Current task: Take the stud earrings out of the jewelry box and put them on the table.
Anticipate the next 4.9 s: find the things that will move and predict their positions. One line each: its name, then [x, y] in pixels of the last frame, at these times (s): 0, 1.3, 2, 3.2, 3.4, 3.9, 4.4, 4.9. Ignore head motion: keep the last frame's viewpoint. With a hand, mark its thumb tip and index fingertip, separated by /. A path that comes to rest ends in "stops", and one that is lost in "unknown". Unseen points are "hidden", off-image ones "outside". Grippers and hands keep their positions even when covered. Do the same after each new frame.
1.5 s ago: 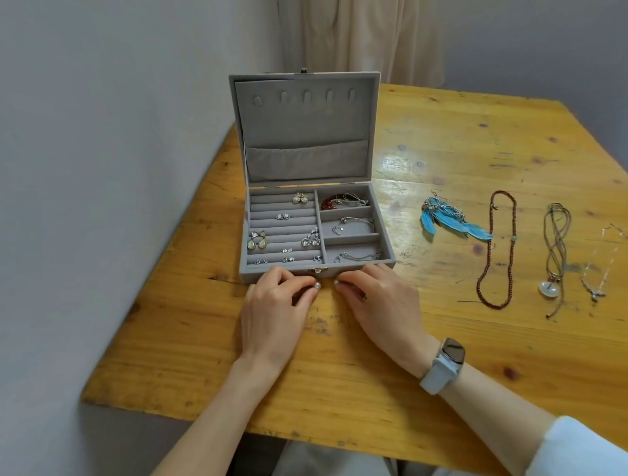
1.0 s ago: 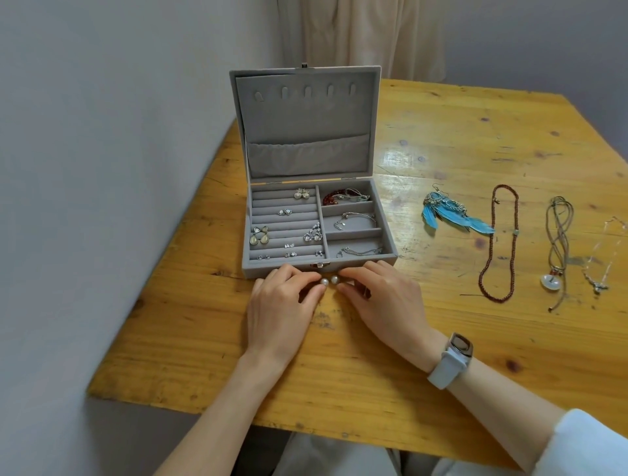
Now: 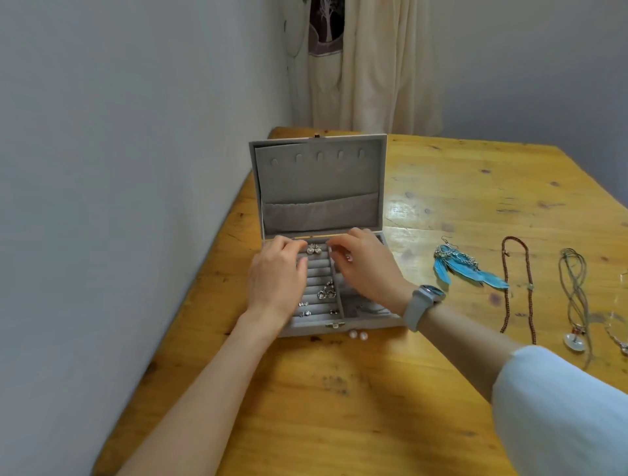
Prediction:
gold ornate stud earring: [310, 249] [391, 346] [419, 332] stops
gold ornate stud earring: [318, 249] [426, 341] stops
left hand: [303, 253]/[304, 239] [391, 355]/[397, 347] [412, 344]/[416, 328] [342, 365]/[340, 340] [342, 364]/[340, 337] [340, 362]/[335, 335] [340, 363]/[337, 338] [340, 360]/[340, 343]
right hand: [334, 247]/[327, 240] [424, 347]/[425, 335] [425, 342]/[421, 328] [365, 341]/[367, 337] [366, 341]/[367, 333] [363, 343]/[371, 340] [359, 339]/[367, 337] [362, 344]/[362, 341]

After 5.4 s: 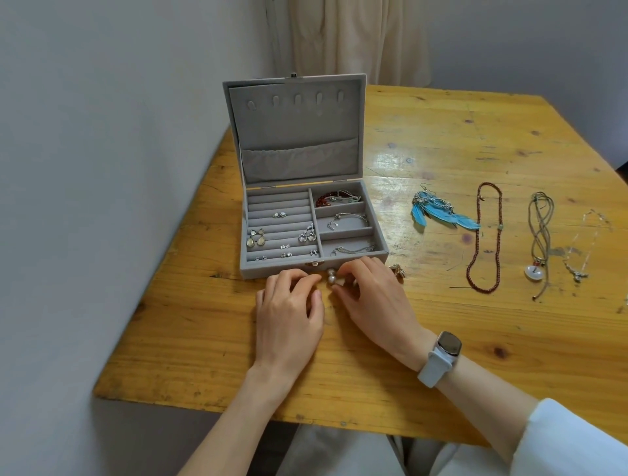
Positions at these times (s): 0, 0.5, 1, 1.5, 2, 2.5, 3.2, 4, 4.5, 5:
round crystal stud earring: [277, 215] [277, 215] [277, 214] [338, 232] [434, 278] [436, 274] hidden hidden [432, 276] [432, 276]
round crystal stud earring: [283, 214] [283, 214] [282, 214] [383, 222] [446, 279] stops
cream teardrop earring: [250, 240] [250, 240] [250, 240] [250, 240] [250, 240] [250, 240] [245, 239] [238, 236] [288, 330] [299, 346]
cream teardrop earring: [260, 238] [260, 238] [260, 238] [260, 238] [260, 238] [260, 238] [261, 239] [262, 240] [312, 336] [324, 348]
left hand: [316, 292]/[318, 278] [264, 216]/[260, 201] [275, 206]/[275, 200] [336, 230]/[334, 226] [430, 286]/[430, 278] [433, 277]/[437, 272] [265, 236]/[267, 226] [234, 228]/[235, 222] [288, 316]/[289, 314] [308, 330]/[309, 331]
right hand: [335, 287]/[338, 276] [302, 208]/[296, 199] [280, 211]/[281, 206] [383, 227]/[377, 217] [447, 287]/[451, 278] [442, 282]/[443, 271] [339, 238]/[331, 235] [260, 226]/[257, 223] [312, 323]/[305, 323] [322, 336]/[314, 336]

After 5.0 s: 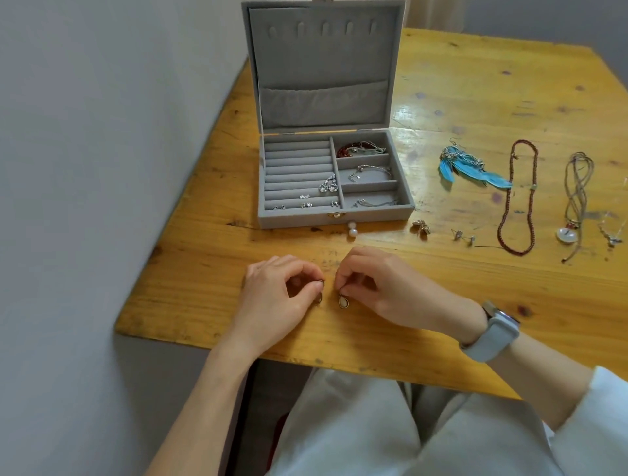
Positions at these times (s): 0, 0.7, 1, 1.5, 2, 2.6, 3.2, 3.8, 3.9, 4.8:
cream teardrop earring: [343, 299] [336, 286] stops
silver crystal drop earring: [324, 187] [324, 187] [324, 187] [324, 187] [343, 214] [373, 258] [370, 293] [377, 289] [375, 289] [373, 282]
silver crystal drop earring: [333, 186] [333, 186] [333, 186] [333, 186] [372, 186] [403, 279] [404, 304] [399, 292] [400, 293] [390, 287]
left hand: [329, 280]/[331, 281] [310, 250]/[317, 238] [292, 181]/[294, 170] [319, 165]/[321, 162] [334, 164]/[336, 164] [370, 250]/[372, 246] [376, 285]/[381, 278] [381, 275]/[385, 271] [381, 273]/[384, 268] [375, 267]/[377, 256]
right hand: [342, 287]/[334, 287] [333, 257]/[326, 252] [339, 171]/[328, 162] [336, 172]/[331, 172] [376, 181]/[369, 173] [407, 268]/[399, 267] [399, 287]/[387, 285] [400, 276]/[391, 273] [401, 276]/[392, 273] [389, 271]/[387, 269]

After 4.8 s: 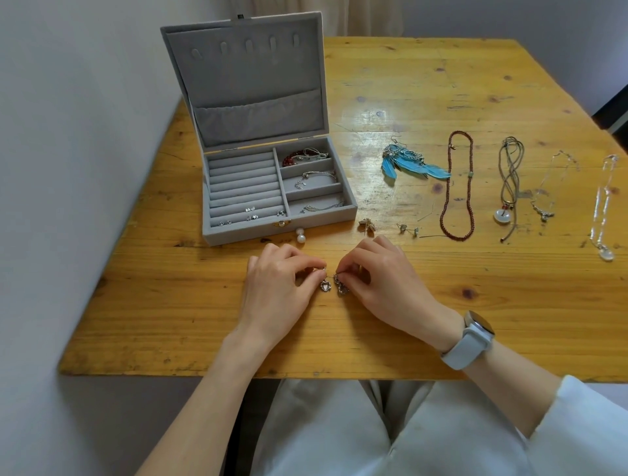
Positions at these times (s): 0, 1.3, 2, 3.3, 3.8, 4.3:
small silver stud earring: [247, 209] hidden [246, 210] [345, 248] [399, 272] [394, 271]
small silver stud earring: [252, 208] hidden [251, 207] [380, 257] [404, 273] [400, 276]
left hand: [324, 269]/[325, 259] [226, 209]/[228, 200] [248, 204]/[248, 200] [343, 252]/[347, 245] [394, 273]/[399, 265] [388, 269]/[390, 264]
right hand: [338, 272]/[337, 271] [260, 199]/[243, 197] [250, 202]/[249, 197] [380, 261]/[379, 260] [405, 268]/[401, 270] [402, 270]/[393, 271]

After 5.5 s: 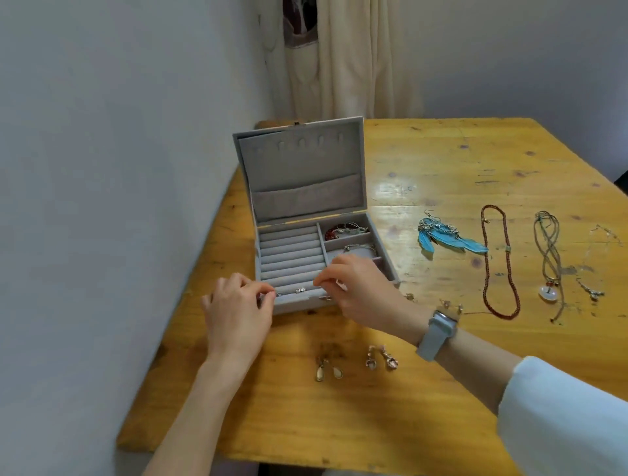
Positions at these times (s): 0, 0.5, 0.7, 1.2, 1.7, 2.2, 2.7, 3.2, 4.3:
tiny stud earring: hidden hidden [274, 294] [277, 311] [281, 332] [359, 398] stops
tiny stud earring: hidden hidden hidden [274, 296] [298, 317] [368, 399] [363, 393] [365, 398] [365, 398]
left hand: [272, 284]/[268, 280] [270, 281]/[277, 277] [274, 281]/[276, 285] [245, 293]/[248, 292] [278, 336]/[280, 335] [355, 399]/[355, 396] [357, 394]/[357, 385] [316, 339]/[319, 330] [284, 284]/[289, 284]
right hand: [321, 279]/[310, 278] [300, 276]/[288, 275] [295, 278]/[285, 274] [278, 290]/[268, 290] [300, 314]/[297, 315] [375, 396]/[372, 394] [366, 393]/[361, 383] [363, 360]/[353, 347] [303, 281]/[292, 282]

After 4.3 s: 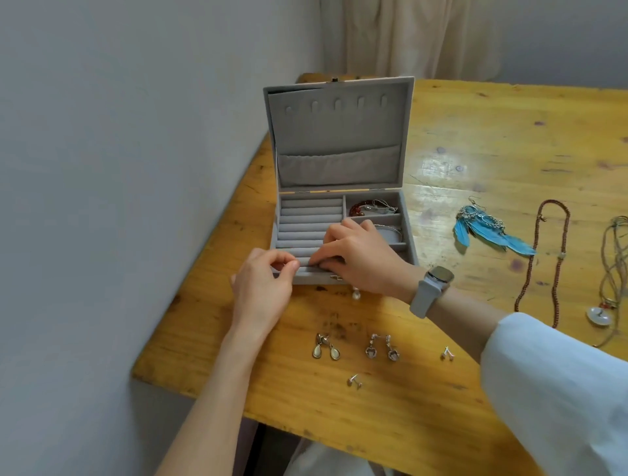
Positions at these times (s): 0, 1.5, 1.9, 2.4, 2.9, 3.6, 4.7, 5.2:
small crystal stud earring: [297, 262] [393, 383] [388, 381] [391, 381] [391, 381] [391, 381] hidden hidden
small crystal stud earring: [310, 263] [398, 385] [393, 382] [396, 383] [396, 383] [396, 383] hidden hidden
small shiny stud earring: [337, 265] [337, 265] [337, 265] [337, 265] [337, 265] [339, 256] [443, 383] [439, 384]
small shiny stud earring: [341, 266] [341, 266] [341, 266] [341, 266] [341, 266] [341, 257] [457, 381] [453, 382]
left hand: [296, 257]/[300, 258] [397, 385]/[395, 375] [390, 380]/[389, 367] [356, 337]/[358, 323] [307, 260]/[310, 253] [307, 262]/[312, 259] [441, 386]/[440, 375] [431, 387]/[439, 381]
right hand: [317, 257]/[306, 255] [406, 382]/[400, 379] [399, 378]/[400, 377] [402, 343]/[391, 331] [339, 254]/[329, 250] [338, 249]/[340, 255] [462, 379]/[455, 373] [458, 383]/[454, 378]

